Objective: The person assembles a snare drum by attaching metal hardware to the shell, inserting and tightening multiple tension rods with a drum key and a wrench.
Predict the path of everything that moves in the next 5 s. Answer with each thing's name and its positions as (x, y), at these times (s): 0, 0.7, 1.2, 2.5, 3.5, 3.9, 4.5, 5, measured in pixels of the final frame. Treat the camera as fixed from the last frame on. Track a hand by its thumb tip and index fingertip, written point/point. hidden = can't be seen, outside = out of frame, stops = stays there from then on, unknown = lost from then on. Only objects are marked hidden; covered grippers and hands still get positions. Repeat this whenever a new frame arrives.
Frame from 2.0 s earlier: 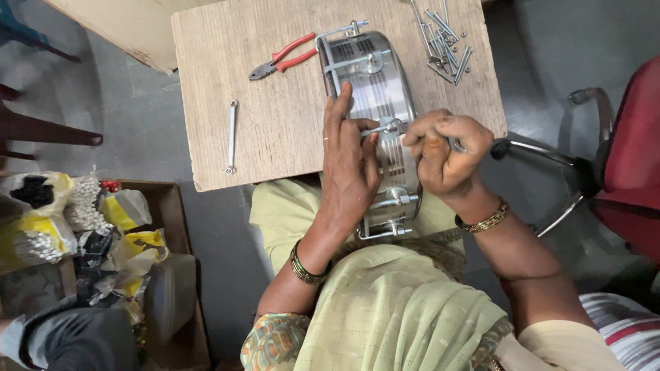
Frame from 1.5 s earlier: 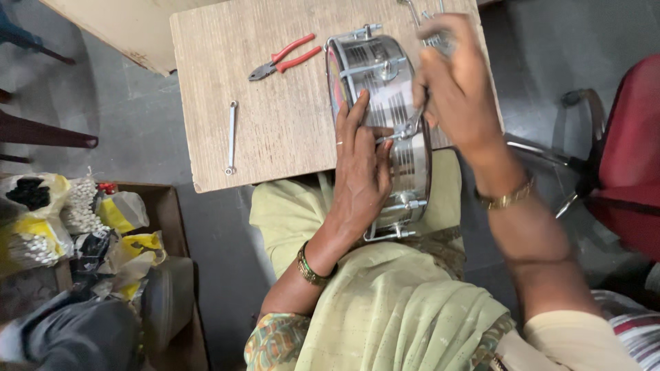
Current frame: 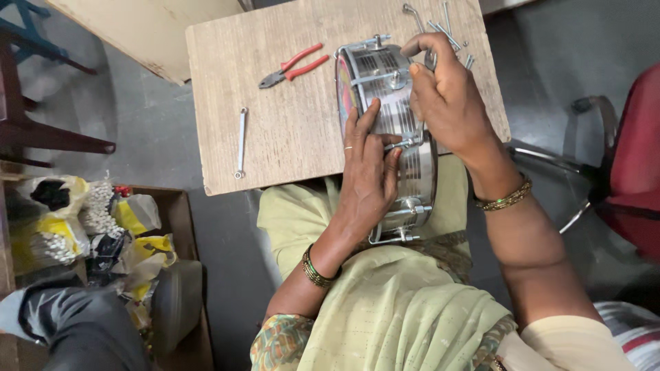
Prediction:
shiny steel drum: (392, 141) (390, 144) (388, 147) (376, 101) (378, 119) (377, 112) (372, 119) (365, 119)
open-ended steel wrench: (425, 98) (445, 168) hidden hidden (469, 118) (421, 103) (400, 59) (424, 106)
left hand: (395, 149)/(393, 137) (383, 114)/(359, 72) (365, 103)/(353, 86) (364, 123)/(351, 107) (358, 120)/(362, 104) (362, 115)/(368, 100) (360, 125)/(369, 103) (369, 121)/(368, 99)
right hand: (414, 66)/(409, 47) (449, 151)/(444, 159) (412, 187)/(404, 195) (432, 132)/(430, 136) (481, 103)/(493, 81) (417, 99)/(427, 77) (393, 29)/(394, 13) (421, 96)/(432, 79)

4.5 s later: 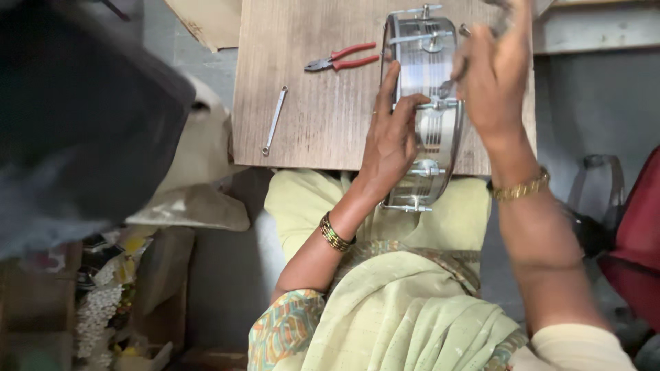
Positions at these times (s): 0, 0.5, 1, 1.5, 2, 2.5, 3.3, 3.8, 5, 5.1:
shiny steel drum: (423, 111) (414, 111) (408, 118) (406, 119) (407, 124) (410, 120) (417, 118) (429, 119) (418, 121) (418, 122)
open-ended steel wrench: (469, 57) (474, 111) (463, 84) (467, 75) (463, 56) (459, 61) (473, 85) (480, 104) (465, 117) (471, 109)
left hand: (408, 115)/(425, 95) (416, 115)/(424, 91) (414, 120)/(430, 89) (417, 121)/(431, 90) (417, 116)/(429, 95) (414, 130)/(434, 102) (396, 145)/(423, 112) (402, 144)/(434, 113) (405, 147)/(426, 119) (404, 148)/(426, 119)
right hand: (471, 24)/(476, 9) (475, 101)/(489, 87) (476, 67)/(465, 87) (475, 55)/(464, 73) (462, 24)/(457, 50) (453, 33)/(448, 23) (478, 51)/(478, 37) (490, 89)/(502, 62) (465, 99)/(476, 80) (470, 93)/(482, 75)

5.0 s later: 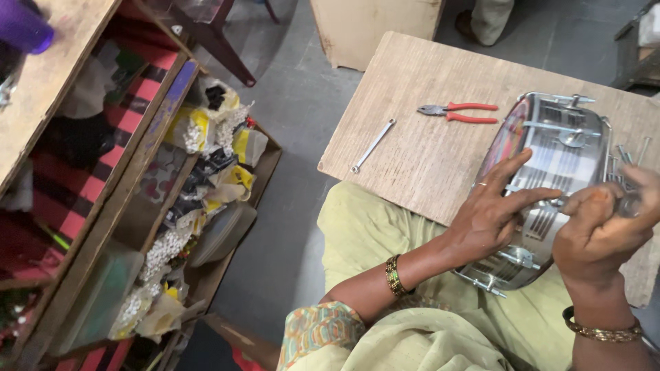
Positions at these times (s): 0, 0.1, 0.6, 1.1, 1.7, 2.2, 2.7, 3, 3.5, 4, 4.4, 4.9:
shiny steel drum: (538, 191) (538, 192) (542, 189) (550, 189) (558, 216) (559, 222) (562, 234) (562, 230) (563, 237) (559, 235) (559, 233) (560, 228)
open-ended steel wrench: (596, 204) (605, 198) (588, 208) (609, 166) (594, 258) (627, 223) (620, 198) (622, 184) (616, 199) outside (618, 219) (631, 179)
left hand: (512, 210)/(551, 192) (511, 210)/(551, 192) (511, 207)/(558, 185) (520, 200)/(565, 184) (542, 204)/(549, 166) (540, 223)/(549, 186) (543, 240)/(555, 208) (540, 233)/(556, 202) (535, 241)/(553, 213) (532, 234)/(551, 205) (533, 233)/(551, 206) (534, 222)/(552, 193)
right hand: (602, 188)/(623, 173) (610, 184)/(631, 170) (591, 195)/(615, 187) (611, 142)/(625, 116) (597, 249)/(612, 224) (636, 212)/outside (625, 176)/(635, 148) (620, 161)/(624, 137) (627, 174)/(636, 149) outside (616, 207)/(648, 181) (640, 155)/(652, 127)

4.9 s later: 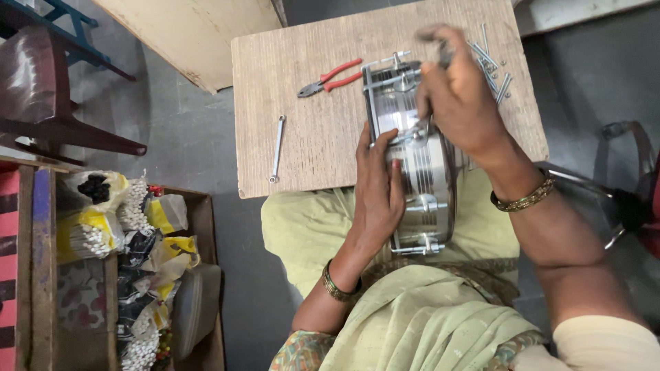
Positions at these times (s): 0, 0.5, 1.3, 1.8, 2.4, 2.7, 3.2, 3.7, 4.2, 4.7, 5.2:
shiny steel drum: (412, 157) (412, 160) (408, 156) (417, 166) (414, 169) (414, 164) (410, 164) (412, 168) (403, 172) (391, 173) (383, 170)
open-ended steel wrench: (433, 91) (437, 128) (460, 123) (434, 132) (441, 165) (441, 180) (429, 118) (514, 134) hidden hidden hidden
left hand: (393, 163)/(391, 132) (394, 170)/(393, 137) (389, 174)/(390, 147) (399, 193)/(402, 166) (394, 189)/(398, 162) (396, 186)/(397, 160) (394, 176)/(392, 149) (381, 153)/(378, 139) (402, 130)/(375, 94) (374, 119)/(349, 86) (357, 121)/(338, 97)
right hand: (425, 69)/(422, 40) (432, 110)/(437, 79) (460, 105)/(467, 73) (430, 109)/(428, 80) (429, 156)/(439, 139) (441, 178)/(454, 176) (425, 102)/(426, 70) (532, 111)/(534, 88) (446, 169)/(432, 168) (435, 183)/(422, 184) (431, 187)/(416, 184)

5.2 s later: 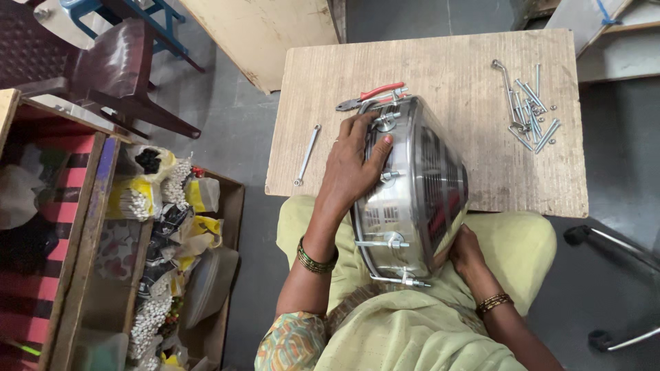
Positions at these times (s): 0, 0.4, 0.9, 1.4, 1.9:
shiny steel drum: (408, 192) (409, 192) (416, 161) (414, 162) (409, 157)
left hand: (389, 138)/(376, 112) (376, 144)/(378, 127) (386, 185)/(387, 171) (397, 141)/(386, 120) (408, 114)/(374, 86)
right hand: (455, 221)/(441, 215) (457, 206)/(444, 200) (452, 159)/(447, 151) (473, 185)/(462, 182) (488, 187)/(488, 184)

